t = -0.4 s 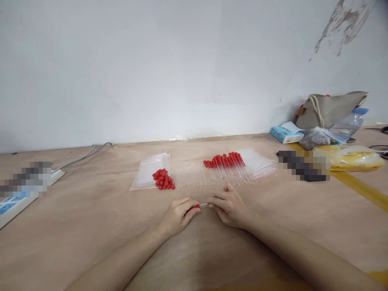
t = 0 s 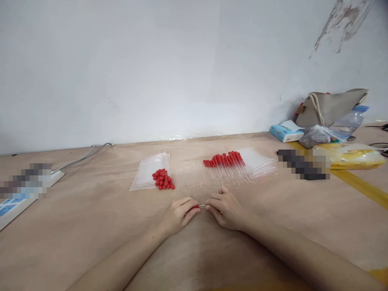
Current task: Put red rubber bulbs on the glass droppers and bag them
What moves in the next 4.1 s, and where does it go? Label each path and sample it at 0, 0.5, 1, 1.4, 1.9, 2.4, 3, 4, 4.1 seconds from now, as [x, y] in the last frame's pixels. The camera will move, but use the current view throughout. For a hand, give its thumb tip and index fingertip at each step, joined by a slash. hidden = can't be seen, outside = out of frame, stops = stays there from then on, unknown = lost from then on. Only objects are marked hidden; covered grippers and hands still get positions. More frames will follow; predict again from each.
red rubber bulb: [195, 208] [213, 163] [210, 161] hidden hidden hidden hidden hidden hidden
clear glass dropper: [206, 206] [220, 173] [215, 170] hidden hidden hidden hidden hidden hidden
red rubber bulb: hidden hidden hidden hidden hidden hidden [161, 167] [194, 190] [194, 191]
clear glass dropper: hidden hidden hidden hidden [218, 173] [226, 177] [225, 178] [210, 189] [209, 191]
left hand: [198, 209]/[200, 208] [192, 202]/[192, 202] [194, 204]/[190, 209] [193, 204]/[193, 206] [162, 172]/[162, 175] [159, 167]/[159, 171] [157, 164]/[157, 168] [193, 195]/[196, 189] [193, 196]/[197, 190]
right hand: [208, 206]/[207, 209] [219, 174]/[221, 181] [213, 167]/[217, 174] [204, 171]/[207, 173] [219, 169]/[222, 171] [230, 176]/[232, 179] [229, 177]/[230, 180] [218, 192]/[210, 189] [216, 193]/[209, 191]

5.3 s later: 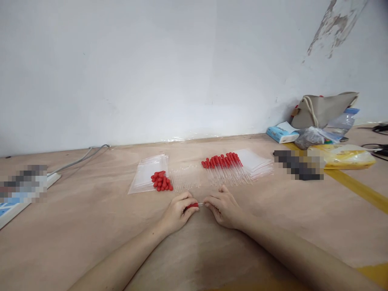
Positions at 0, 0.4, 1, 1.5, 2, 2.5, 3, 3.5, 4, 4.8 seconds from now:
red rubber bulb: [193, 206] [204, 183] [207, 164] [207, 163] hidden hidden hidden hidden hidden hidden
clear glass dropper: [205, 205] [214, 189] [212, 171] hidden hidden hidden hidden hidden hidden hidden
red rubber bulb: hidden hidden hidden hidden hidden hidden hidden [155, 174] [157, 170] [193, 196]
left hand: [198, 206]/[200, 208] [193, 201]/[195, 189] [194, 202]/[197, 202] [194, 202]/[197, 201] [194, 202]/[197, 202] [195, 203]/[197, 202] [192, 199]/[195, 196] [158, 171]/[155, 175] [157, 170]/[154, 173] [195, 197]/[196, 197]
right hand: [210, 203]/[205, 205] [216, 190]/[217, 193] [211, 166]/[214, 173] [203, 170]/[206, 173] [198, 171]/[200, 173] [215, 191]/[214, 192] [215, 195]/[209, 193] stops

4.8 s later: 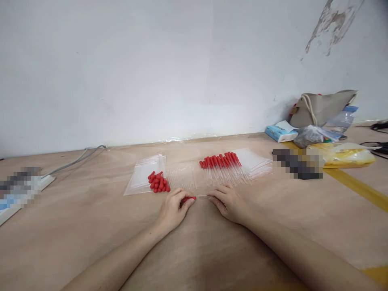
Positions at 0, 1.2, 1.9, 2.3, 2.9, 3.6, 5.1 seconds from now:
red rubber bulb: [191, 198] [191, 206] [197, 177] [198, 165] [193, 166] stops
clear glass dropper: [207, 196] [204, 204] [208, 185] [201, 173] [200, 175] stops
red rubber bulb: hidden hidden hidden hidden hidden [151, 176] [192, 204]
clear glass dropper: hidden hidden hidden hidden hidden [215, 182] [205, 200]
left hand: [192, 198]/[194, 199] [197, 207]/[199, 207] [191, 199]/[190, 186] [193, 206]/[195, 205] [193, 207]/[197, 206] [155, 174]/[149, 178] [197, 204]/[200, 204]
right hand: [212, 198]/[207, 197] [208, 203]/[203, 206] [209, 186]/[211, 192] [201, 171]/[204, 176] [196, 175]/[197, 176] [218, 186]/[214, 181] [212, 198]/[204, 199]

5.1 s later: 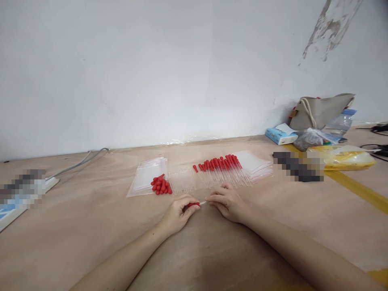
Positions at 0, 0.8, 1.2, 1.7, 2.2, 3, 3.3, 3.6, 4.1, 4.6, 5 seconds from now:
red rubber bulb: [193, 205] [192, 206] [207, 172] [201, 167] hidden hidden hidden hidden hidden hidden hidden
clear glass dropper: [207, 202] [206, 205] [214, 181] [205, 174] hidden hidden hidden hidden hidden hidden hidden
red rubber bulb: hidden hidden hidden hidden hidden hidden hidden hidden [157, 175] [192, 197] [192, 199]
clear glass dropper: hidden hidden hidden hidden hidden [218, 189] [220, 189] [220, 190] [218, 189] [214, 191] [208, 199]
left hand: [198, 205]/[201, 206] [200, 207]/[201, 207] [196, 204]/[197, 197] [197, 207]/[199, 206] [196, 207]/[199, 206] [162, 170]/[158, 172] [165, 175]/[160, 177] [163, 174]/[160, 177] [162, 169]/[157, 173] [194, 198]/[197, 196] [196, 201]/[198, 201]
right hand: [213, 200]/[206, 201] [209, 204]/[206, 206] [216, 183]/[218, 188] [204, 172]/[209, 178] [194, 177]/[197, 178] [222, 192]/[220, 194] [229, 197]/[223, 188] [229, 196]/[222, 188] [228, 196]/[221, 193] [221, 193]/[218, 193] [214, 200]/[212, 201]

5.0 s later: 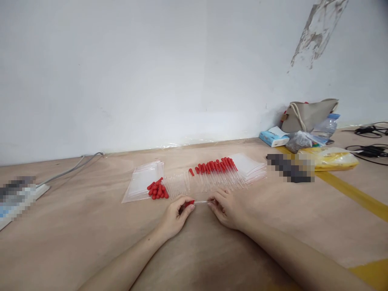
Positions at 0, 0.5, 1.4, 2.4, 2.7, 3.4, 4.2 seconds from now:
red rubber bulb: [189, 203] [190, 205] [190, 212] [187, 216] [187, 215] [195, 170] hidden
clear glass dropper: [205, 202] [205, 203] [205, 206] [202, 213] [201, 213] [199, 178] hidden
left hand: [193, 205]/[195, 205] [192, 206]/[196, 206] [196, 213]/[198, 213] [196, 217]/[196, 221] [195, 215]/[196, 218] [191, 212]/[192, 210] [191, 212]/[192, 210]
right hand: [211, 203]/[209, 204] [211, 204]/[208, 206] [213, 205]/[208, 208] [208, 211]/[208, 217] [206, 213]/[207, 219] [197, 176]/[200, 180] [191, 177]/[193, 178]

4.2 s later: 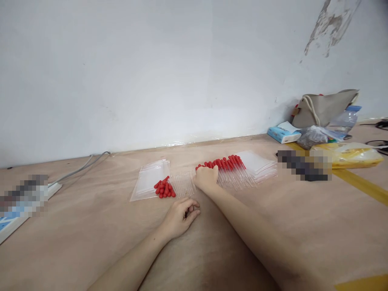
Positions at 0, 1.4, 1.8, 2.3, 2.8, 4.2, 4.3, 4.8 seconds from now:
red rubber bulb: [166, 179] hidden [191, 197] [192, 203] [195, 211] [200, 169] stops
clear glass dropper: hidden [217, 192] [207, 194] [205, 201] [207, 207] [205, 176] [206, 177] [202, 176]
right hand: [197, 175]/[199, 176] [224, 195]/[221, 195] [213, 198]/[206, 195] [212, 202]/[205, 202] [214, 204]/[208, 206] [204, 174]/[207, 181] [204, 175]/[208, 182] [199, 176]/[202, 180]

